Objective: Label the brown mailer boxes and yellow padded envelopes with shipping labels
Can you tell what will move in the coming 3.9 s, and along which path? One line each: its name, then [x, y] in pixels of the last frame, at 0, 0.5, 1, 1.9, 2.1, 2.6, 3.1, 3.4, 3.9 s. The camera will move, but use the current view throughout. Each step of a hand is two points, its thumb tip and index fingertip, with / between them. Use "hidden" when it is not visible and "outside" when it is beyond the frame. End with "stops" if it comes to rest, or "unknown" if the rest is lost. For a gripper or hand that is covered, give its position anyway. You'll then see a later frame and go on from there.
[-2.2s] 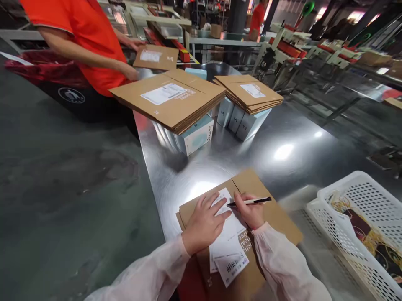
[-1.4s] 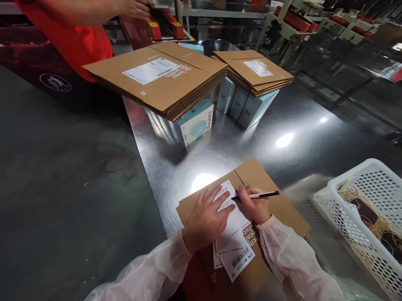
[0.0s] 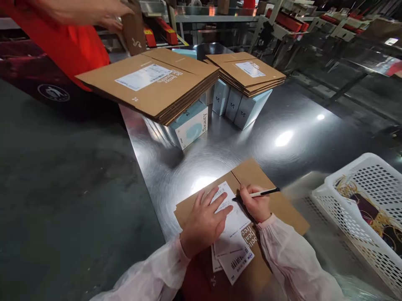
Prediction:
black and white pen: [256, 194] [256, 193] [255, 192] [266, 249] [272, 227] [246, 206] stops
white shipping label: [230, 209] [230, 209] [230, 209] [206, 204] [177, 214] [164, 235] stops
left hand: [224, 215]/[233, 209] [224, 215]/[233, 208] [224, 216]/[232, 209] [194, 192]/[193, 185] [174, 190]/[179, 189] [210, 222]/[222, 216] [210, 224]/[221, 216] stops
right hand: [242, 184]/[247, 202] [241, 184]/[248, 202] [242, 184]/[247, 200] [243, 233]/[238, 229] [243, 210]/[241, 217] [228, 195]/[235, 213] stops

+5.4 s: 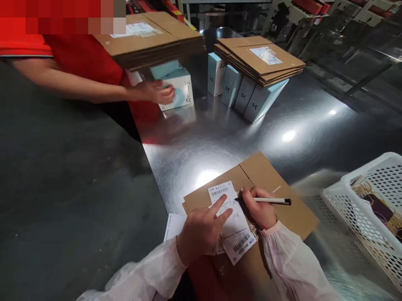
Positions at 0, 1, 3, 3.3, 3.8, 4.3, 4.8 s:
black and white pen: [263, 200] [259, 241] hidden [264, 211] [267, 210] stops
white shipping label: [227, 208] [219, 228] hidden hidden hidden hidden hidden
white shipping label: [239, 243] [241, 223] [236, 223] stops
left hand: [219, 220]/[232, 210] [223, 194]/[222, 190] [223, 225]/[227, 231] stops
right hand: [244, 187]/[251, 205] [240, 222]/[241, 228] unknown

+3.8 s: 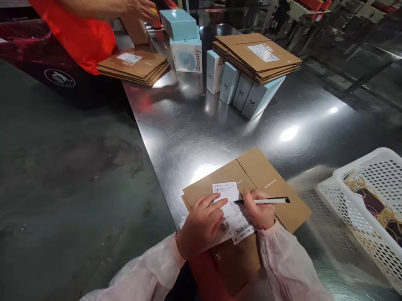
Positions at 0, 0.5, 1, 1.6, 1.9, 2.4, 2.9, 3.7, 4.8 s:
black and white pen: [261, 201] [259, 200] [260, 200] [268, 199] [267, 199] [256, 207] [256, 205] [258, 205] [260, 203]
white shipping label: [232, 213] [232, 213] [232, 213] [232, 213] [229, 258] stops
left hand: [221, 215]/[224, 220] [221, 215]/[223, 221] [220, 215]/[222, 221] [219, 216]/[223, 221] [222, 232]/[225, 233] [226, 227]/[223, 225] [223, 224]/[224, 224] [227, 226]/[225, 223] [223, 225]/[225, 225]
right hand: [244, 190]/[249, 208] [241, 189]/[249, 207] [243, 190]/[249, 207] [251, 187]/[256, 206] [250, 186]/[255, 205] [238, 195]/[244, 213] [238, 194]/[246, 212] [239, 193]/[248, 212] [243, 191]/[249, 210]

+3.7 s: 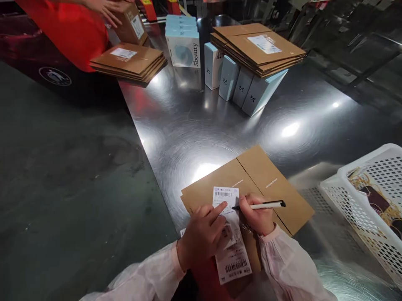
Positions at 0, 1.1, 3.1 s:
black and white pen: [259, 206] [262, 204] outside
white shipping label: [232, 258] [232, 258] outside
white shipping label: [226, 212] [226, 212] [304, 285]
right hand: [240, 194]/[249, 212] [244, 191]/[250, 211] outside/[320, 290]

